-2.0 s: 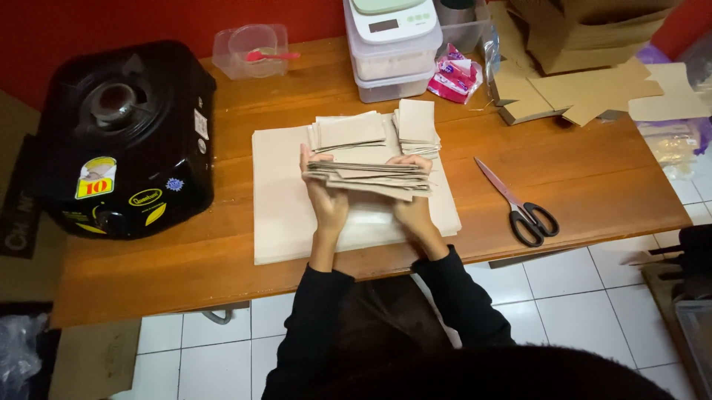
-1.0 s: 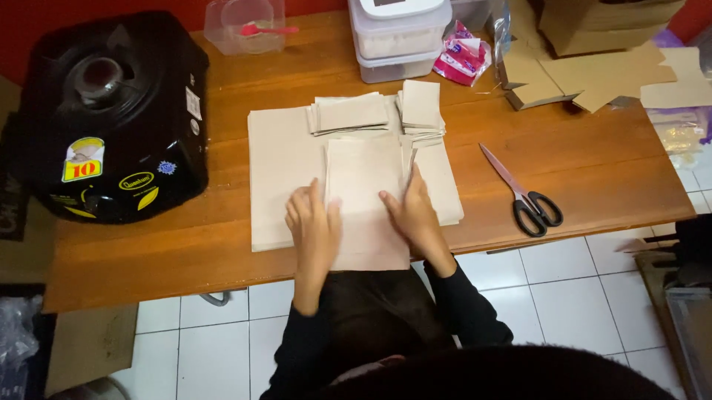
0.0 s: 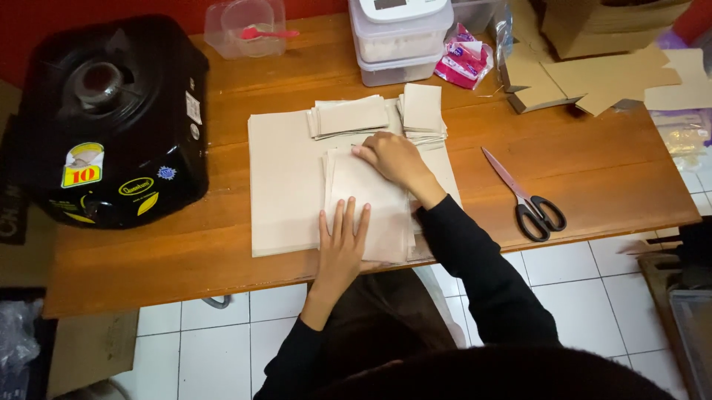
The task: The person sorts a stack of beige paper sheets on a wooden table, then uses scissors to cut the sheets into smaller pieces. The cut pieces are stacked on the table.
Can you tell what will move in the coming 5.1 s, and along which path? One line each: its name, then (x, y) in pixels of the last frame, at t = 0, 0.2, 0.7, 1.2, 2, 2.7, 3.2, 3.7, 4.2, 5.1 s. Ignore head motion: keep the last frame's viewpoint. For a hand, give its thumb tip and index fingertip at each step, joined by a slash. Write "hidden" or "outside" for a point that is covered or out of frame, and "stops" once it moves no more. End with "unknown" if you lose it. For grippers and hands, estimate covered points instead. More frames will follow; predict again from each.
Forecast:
thick stack of beige paper sheets: (368, 203) (369, 204) (367, 200) (364, 199) (365, 194) (366, 188) (365, 191) stops
left hand: (380, 266)/(372, 206) (377, 248)/(349, 196) (299, 154)/(319, 150) (288, 165)/(303, 163) (321, 162)/(320, 155) (337, 174)/(318, 152) (310, 163)/(311, 155) (300, 204)/(296, 192) (333, 213)/(319, 198) (328, 215)/(322, 198)
right hand: (354, 149)/(365, 152) (403, 126)/(410, 114) (422, 153)/(425, 139) (423, 164)/(437, 162) (389, 178)/(399, 158) (379, 171)/(396, 141) (393, 169)/(408, 156) (413, 199)/(429, 188) (387, 201)/(403, 200) (387, 222)/(396, 193)

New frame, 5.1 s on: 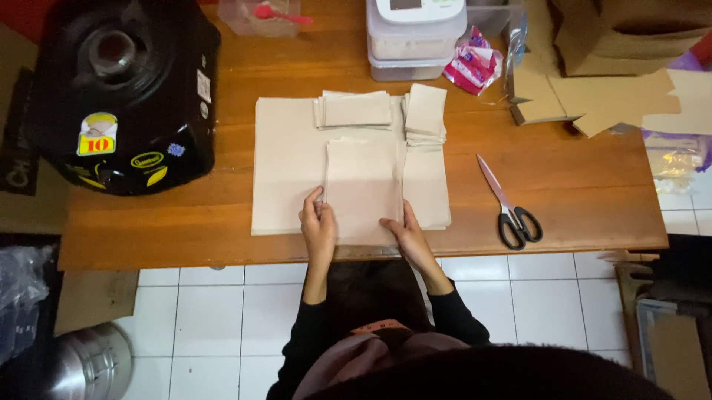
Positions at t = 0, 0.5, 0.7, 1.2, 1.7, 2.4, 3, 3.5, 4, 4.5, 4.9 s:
thick stack of beige paper sheets: (363, 191) (361, 192) (360, 190) (360, 189) (373, 203) (492, 185) stops
black-handled scissors: (506, 208) (506, 208) (506, 208) (506, 208) (506, 208) (520, 221) (531, 231) (561, 207) stops
left hand: (324, 206)/(321, 189) (330, 216)/(324, 195) (335, 218)/(324, 194) (337, 219)/(327, 196) (379, 249)/(364, 216) (480, 243)/(484, 225) (478, 238)/(484, 220) (483, 241)/(486, 219) (484, 241)/(487, 221) (487, 241)/(487, 221) (442, 209)/(418, 173)
right hand: (378, 221)/(390, 193) (380, 218)/(390, 194) (381, 218)/(390, 195) (384, 218)/(397, 192) (396, 228)/(412, 201) (509, 213)/(531, 186) (538, 230)/(544, 218) (587, 231)/(600, 232) (510, 220)/(537, 219) (513, 215)/(536, 211) (513, 229)/(537, 231)

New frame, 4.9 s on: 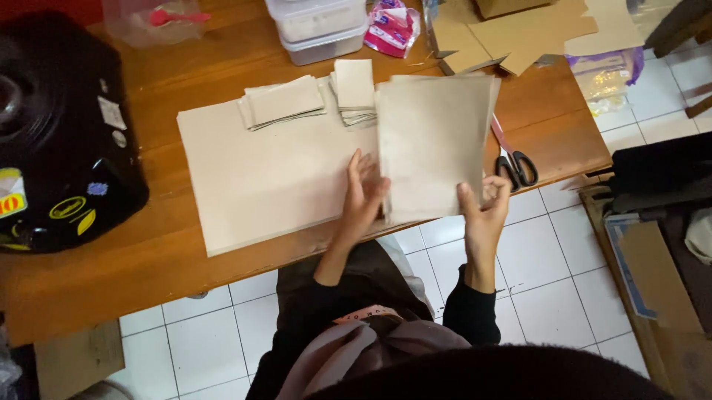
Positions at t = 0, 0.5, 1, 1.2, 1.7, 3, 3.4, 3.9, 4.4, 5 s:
thin bundle of beige paper sheets: (434, 147) (308, 157) (297, 175) (295, 167) (299, 156) (328, 177) (318, 151) (313, 168) (311, 167) (307, 158)
left hand: (388, 182)/(358, 151) (287, 174)/(278, 168) (274, 175)/(234, 159) (273, 174)/(251, 157) (265, 154)/(251, 138) (289, 162)/(301, 160) (287, 172)/(239, 140) (271, 180)/(264, 169) (267, 179)/(261, 167) (270, 174)/(257, 162)
right hand: (461, 183)/(484, 179) (348, 165)/(353, 152) (319, 173)/(331, 154) (325, 164)/(328, 156) (324, 151)/(336, 135) (336, 183)/(340, 161) (338, 163)/(356, 150) (341, 176)/(350, 165) (340, 168)/(351, 152) (344, 163)/(367, 133)

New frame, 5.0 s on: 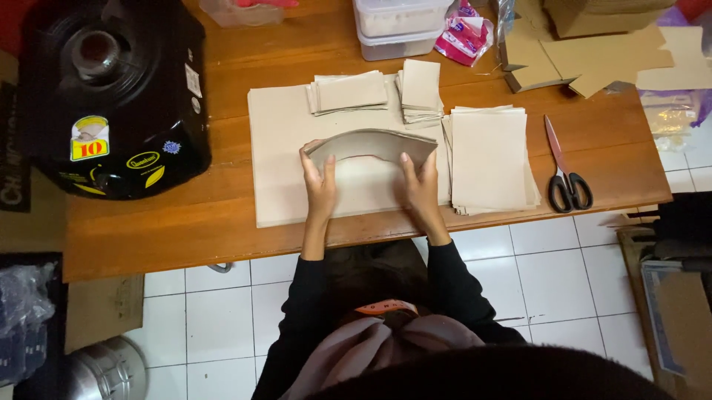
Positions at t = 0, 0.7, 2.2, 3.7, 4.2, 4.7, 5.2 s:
thin bundle of beige paper sheets: (369, 144) (365, 143) (356, 163) (366, 144) (377, 144) (367, 134) (373, 136)
left hand: (331, 155)/(321, 141) (328, 155)/(314, 140) (331, 164)/(331, 157) (328, 158)/(318, 152) (336, 162)/(331, 158) (332, 150)/(338, 150) (336, 156)/(340, 154)
right hand: (404, 155)/(431, 129) (397, 158)/(409, 142) (388, 187)/(387, 159) (405, 156)/(416, 138) (404, 162)/(413, 146) (416, 158)/(426, 144) (412, 164)/(424, 144)

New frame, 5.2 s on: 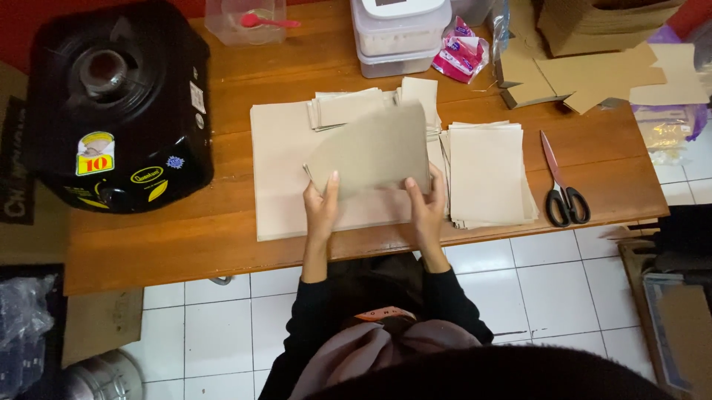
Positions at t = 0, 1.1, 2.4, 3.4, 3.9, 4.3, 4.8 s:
thin bundle of beige paper sheets: (370, 152) (365, 161) (356, 182) (357, 187) (359, 190) (347, 184) (341, 176)
black-handled scissors: (557, 187) (557, 187) (557, 187) (557, 187) (557, 187) (561, 187) (573, 195)
left hand: (334, 172)/(338, 170) (335, 166)/(338, 173) (339, 176)/(349, 171) (335, 187)/(345, 184) (371, 196)/(363, 183) (355, 182)/(339, 173) (350, 176)/(349, 161)
right hand: (409, 179)/(420, 160) (402, 179)/(409, 169) (372, 222)/(352, 205) (384, 203)/(379, 200) (387, 208)/(388, 205) (567, 187)/(569, 186) (568, 208)/(577, 222)

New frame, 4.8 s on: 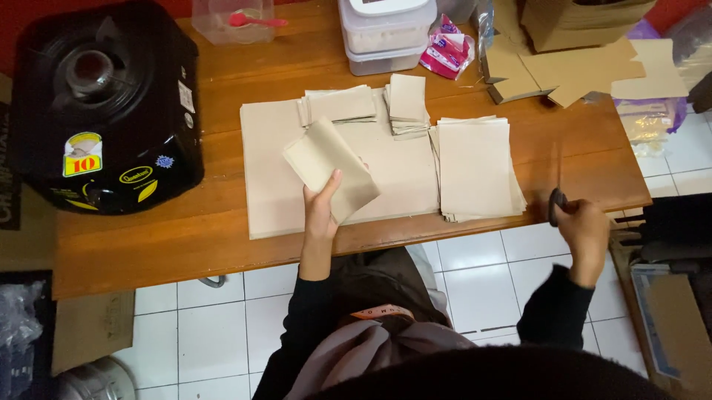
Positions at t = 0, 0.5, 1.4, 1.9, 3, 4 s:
thin bundle of beige paper sheets: (330, 170) (329, 165) (316, 176) (316, 183) (315, 183) (333, 187)
black-handled scissors: (557, 187) (400, 244) (387, 240) (381, 239) (364, 227) (368, 212)
left hand: (339, 170)/(339, 155) (340, 153)/(333, 145) (333, 167)/(318, 157) (335, 182)/(319, 164) (327, 189)/(313, 165) (347, 194)/(336, 172)
right hand: (553, 199)/(562, 213) (406, 275)/(399, 273) (402, 257)/(382, 271) (401, 257)/(379, 272) (369, 253)/(377, 270) (366, 235)/(371, 251)

